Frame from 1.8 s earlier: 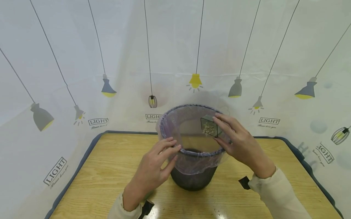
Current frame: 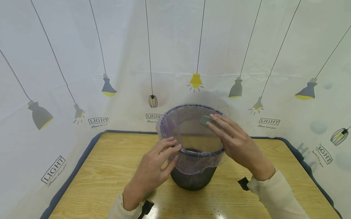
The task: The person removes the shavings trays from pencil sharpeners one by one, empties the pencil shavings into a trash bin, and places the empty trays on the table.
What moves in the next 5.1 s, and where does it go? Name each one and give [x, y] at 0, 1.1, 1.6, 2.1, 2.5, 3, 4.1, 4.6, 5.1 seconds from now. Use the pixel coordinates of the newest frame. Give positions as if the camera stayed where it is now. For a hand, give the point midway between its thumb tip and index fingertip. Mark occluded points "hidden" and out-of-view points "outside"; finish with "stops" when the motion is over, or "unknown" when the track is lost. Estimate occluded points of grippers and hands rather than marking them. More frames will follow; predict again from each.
small clear gray shavings tray: [208, 122] [217, 122] [223, 124] [230, 124] [235, 124] [241, 125] [248, 134] [249, 140] [247, 148]
left hand: [180, 151] [180, 150] [179, 149] [176, 149] [175, 150] [173, 153] [164, 157] [161, 159] [159, 162]
right hand: [212, 129] [221, 124] [227, 126] [233, 126] [238, 126] [243, 127] [250, 137] [250, 142] [246, 149]

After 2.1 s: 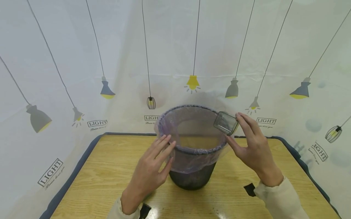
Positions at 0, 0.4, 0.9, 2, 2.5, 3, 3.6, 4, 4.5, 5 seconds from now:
small clear gray shavings tray: [226, 123] [230, 123] [236, 124] [244, 133] [245, 139] [244, 147] [240, 158] [239, 162] [236, 167] [234, 170]
left hand: [174, 149] [173, 150] [171, 152] [163, 157] [160, 159] [157, 162] [156, 163] stops
right hand: [229, 125] [233, 124] [238, 126] [246, 136] [246, 141] [243, 148] [240, 157] [239, 161] [236, 166] [235, 169]

